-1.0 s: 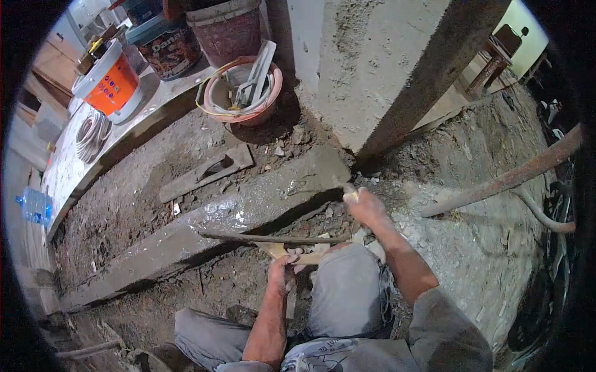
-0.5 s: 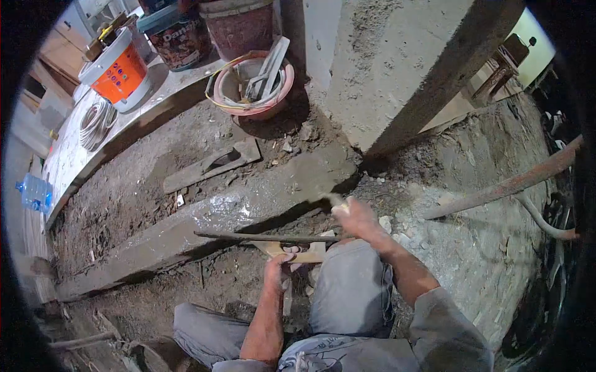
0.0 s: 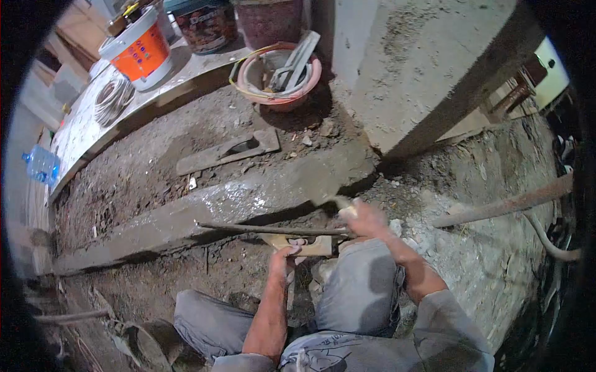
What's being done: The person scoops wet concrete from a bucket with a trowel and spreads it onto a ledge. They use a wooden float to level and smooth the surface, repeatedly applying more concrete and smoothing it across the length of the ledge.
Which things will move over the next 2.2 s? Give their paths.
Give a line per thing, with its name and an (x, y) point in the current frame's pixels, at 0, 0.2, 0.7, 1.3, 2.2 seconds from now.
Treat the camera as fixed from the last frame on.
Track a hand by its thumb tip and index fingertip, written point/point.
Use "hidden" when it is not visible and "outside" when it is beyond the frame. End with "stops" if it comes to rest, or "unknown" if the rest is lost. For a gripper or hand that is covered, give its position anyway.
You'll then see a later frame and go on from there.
metal trowel with wooden handle: (326, 195) (340, 187) (335, 184) (285, 206) (222, 209)
long wooden float with pale handle: (282, 236) (276, 236) (269, 238) (256, 243) (186, 314)
left hand: (296, 247)/(296, 242) (290, 247)/(291, 241) (283, 249)/(282, 244) (268, 250)/(271, 243) (195, 321)/(201, 314)
right hand: (342, 216)/(354, 210) (347, 206)/(361, 202) (353, 202)/(365, 198) (308, 218)/(320, 205) (253, 220)/(249, 199)

